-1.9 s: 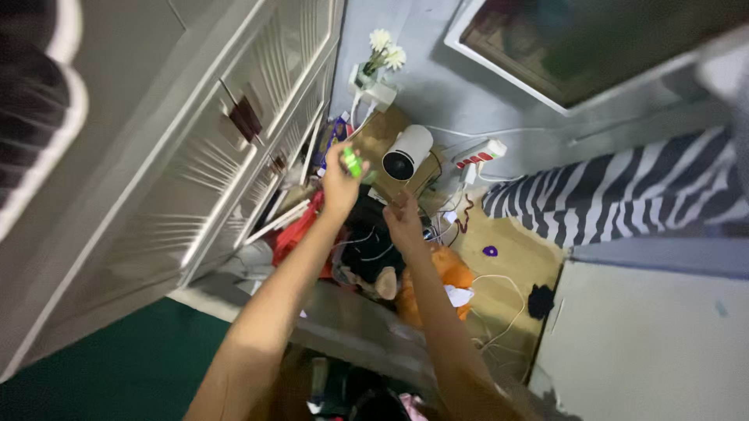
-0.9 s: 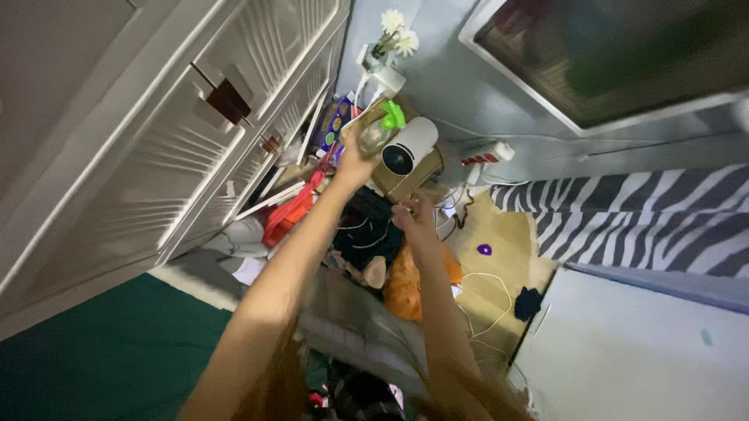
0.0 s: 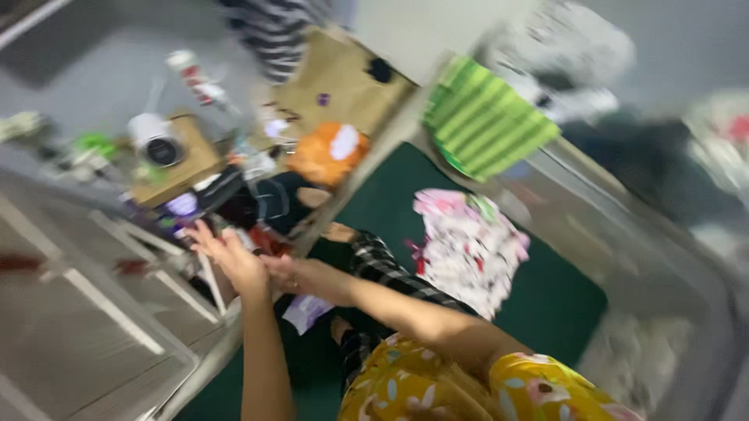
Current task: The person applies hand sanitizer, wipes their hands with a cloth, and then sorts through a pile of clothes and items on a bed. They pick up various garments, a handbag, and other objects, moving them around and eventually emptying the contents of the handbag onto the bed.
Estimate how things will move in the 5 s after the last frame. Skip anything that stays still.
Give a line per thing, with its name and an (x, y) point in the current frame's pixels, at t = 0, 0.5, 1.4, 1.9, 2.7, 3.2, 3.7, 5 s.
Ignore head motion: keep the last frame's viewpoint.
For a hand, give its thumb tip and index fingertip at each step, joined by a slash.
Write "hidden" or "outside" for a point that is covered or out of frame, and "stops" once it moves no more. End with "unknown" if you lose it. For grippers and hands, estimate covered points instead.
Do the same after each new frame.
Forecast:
left hand: (228, 234)/(200, 222) (421, 233)/(404, 216) (502, 260)/(497, 250) (473, 275)/(470, 269) (499, 298)/(499, 292) (509, 304)/(507, 298) (530, 278)/(526, 274) (672, 146)/(653, 129)
right hand: (283, 258)/(259, 260) (481, 240)/(463, 219) (586, 278)/(576, 274) (556, 320)/(547, 314) (566, 324)/(559, 316) (587, 321)/(578, 314) (609, 276)/(599, 270) (741, 194)/outside

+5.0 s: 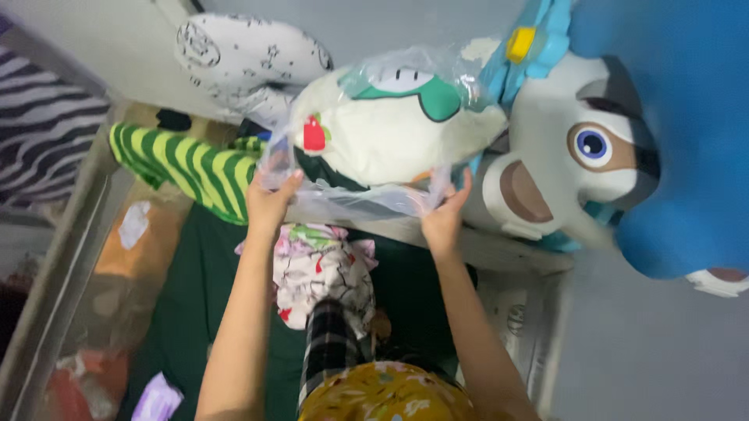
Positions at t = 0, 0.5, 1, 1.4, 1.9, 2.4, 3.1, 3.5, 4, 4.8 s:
clear plastic bag of bedding: (380, 134) (392, 120) (307, 86) (252, 176) outside outside (469, 324) (453, 290) (453, 290) hidden
blue Superman pillow: (290, 153) (290, 153) (290, 153) (290, 153) (290, 153) (290, 153) (290, 153) (290, 153) (290, 153) (296, 129)
left hand: (300, 175)/(285, 156) (335, 162)/(276, 84) (176, 24)/(169, 15) outside outside (450, 376)/(431, 330) (451, 302)/(441, 249) (339, 258)/(327, 220) (267, 231)/(253, 205) (317, 152)/(322, 144)
right hand: (412, 195)/(464, 169) (459, 134)/(510, 128) (429, 113)/(485, 86) (458, 214)/(524, 172) outside outside (507, 348)/(541, 350) (435, 312)/(460, 304) (356, 225)/(364, 214) (349, 221)/(344, 216)

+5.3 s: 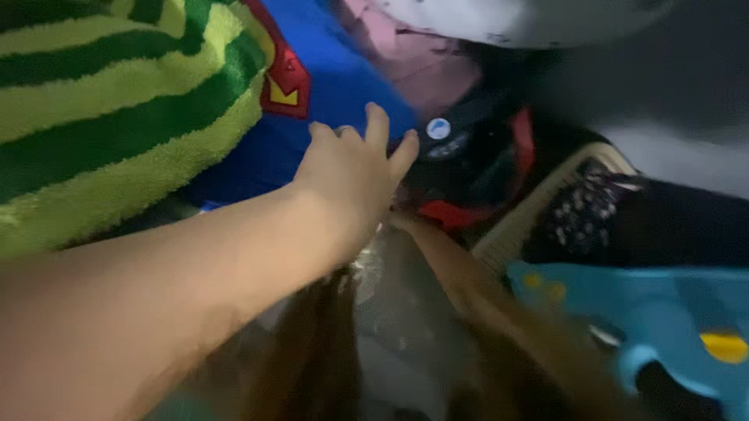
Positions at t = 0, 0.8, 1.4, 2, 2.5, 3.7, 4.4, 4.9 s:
white garment with dark trim: (400, 243) (390, 237) outside outside outside (43, 278) stops
dusty pink garment: (415, 58) (415, 58) (415, 58) (415, 58) (415, 58) (415, 58) (404, 58) (386, 76)
blue Superman pillow: (298, 99) (279, 64) (278, 84) (278, 84) (278, 84) (278, 84) (320, 61) (272, 43)
left hand: (360, 229)/(411, 130) (316, 223)/(377, 152) unknown
right hand: (361, 201)/(363, 192) (421, 258)/(412, 253) unknown

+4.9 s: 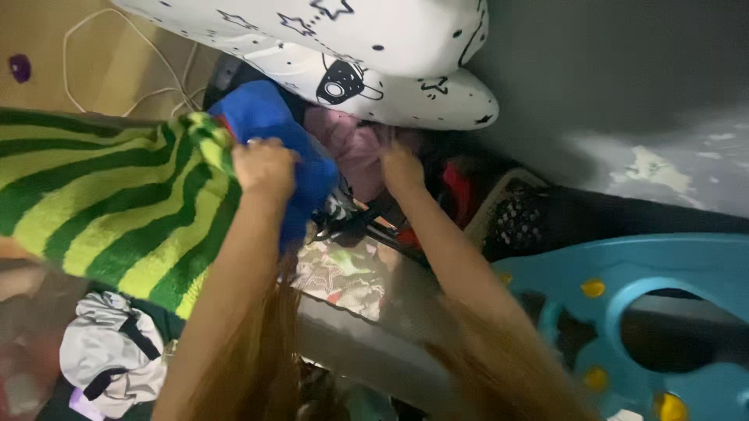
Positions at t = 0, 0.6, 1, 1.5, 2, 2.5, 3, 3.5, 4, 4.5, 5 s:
dusty pink garment: (357, 146) (424, 199) (326, 274) (123, 375) (101, 382) (111, 374) stops
grey fleece garment: hidden hidden hidden hidden hidden hidden hidden (345, 183) (355, 196) (423, 207) (564, 261)
blue Superman pillow: (281, 152) (284, 156) (280, 171) (280, 171) (280, 171) (280, 171) (298, 139) (259, 144) (270, 142) (235, 122) (279, 161)
left hand: (285, 165)/(292, 163) (317, 238)/(316, 156) (254, 401)/(230, 366) outside outside outside/(127, 384) (311, 203)/(331, 135) (213, 132)/(226, 111) (225, 123)/(230, 115) (292, 236)/(293, 157) outside
right hand: (387, 159)/(385, 159) (526, 270)/(509, 265) outside outside outside (299, 402)/(298, 374) (368, 223)/(361, 212) (321, 200)/(325, 185) (364, 198)/(361, 199) (516, 311)/(481, 280) unknown

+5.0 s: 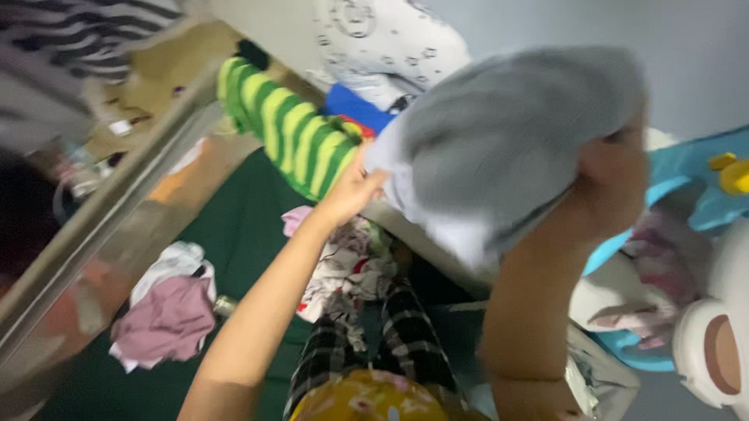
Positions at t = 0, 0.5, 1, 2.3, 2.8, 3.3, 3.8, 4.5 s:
grey fleece garment: (497, 146) (222, 152) (194, 210) (247, 210) stops
white space-print nursing pillow: (386, 47) (386, 47) (386, 47) (386, 47) (386, 47) (386, 47) (412, 81) (368, 96)
left hand: (385, 175)/(383, 150) (62, 299)/(1, 267) (33, 348)/outside (336, 197)/(325, 164) (372, 166)/(372, 140) (382, 157)/(378, 136) (380, 154)/(379, 127) (378, 154)/(378, 126)
right hand: (556, 142)/(563, 123) (278, 261)/(281, 168) (182, 311)/(176, 257) (382, 259)/(384, 249) (431, 212)/(428, 205) (492, 155)/(493, 149) (442, 112)/(466, 75) (434, 126)/(446, 115)

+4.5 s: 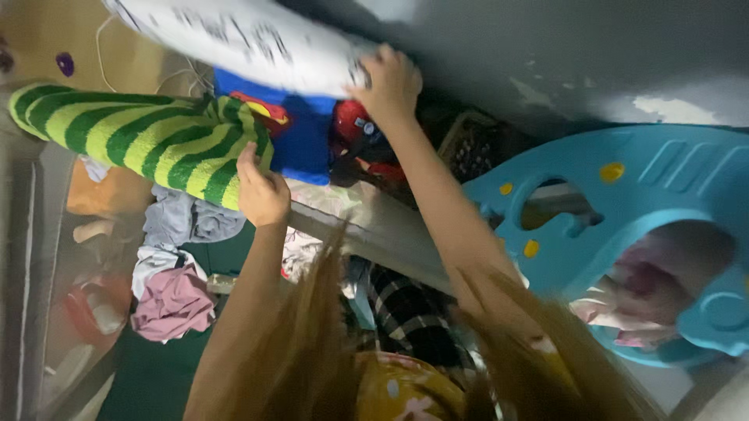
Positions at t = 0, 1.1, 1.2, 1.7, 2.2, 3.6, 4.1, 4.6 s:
blue Superman pillow: (283, 123) (283, 123) (283, 123) (283, 123) (300, 104) (314, 74) (314, 64) (302, 29)
white space-print nursing pillow: (258, 47) (429, 58) (434, 54) (463, 51) stops
beige handbag with green and red stripe: hidden hidden hidden hidden hidden (307, 159) (305, 153) (298, 122)
left hand: (268, 177)/(250, 144) (309, 182)/(311, 161) (290, 186)/(291, 167) (210, 155)/(207, 139) (220, 133)/(202, 121) (211, 154)/(214, 135) (210, 151)/(209, 133) (207, 152)/(197, 131)
right hand: (349, 95)/(365, 70) (562, 79)/(570, 90) (553, 92)/(558, 90) (367, 130)/(359, 114) (305, 157)/(323, 137) (291, 166)/(289, 152) (305, 156)/(306, 165) (319, 133)/(319, 137)

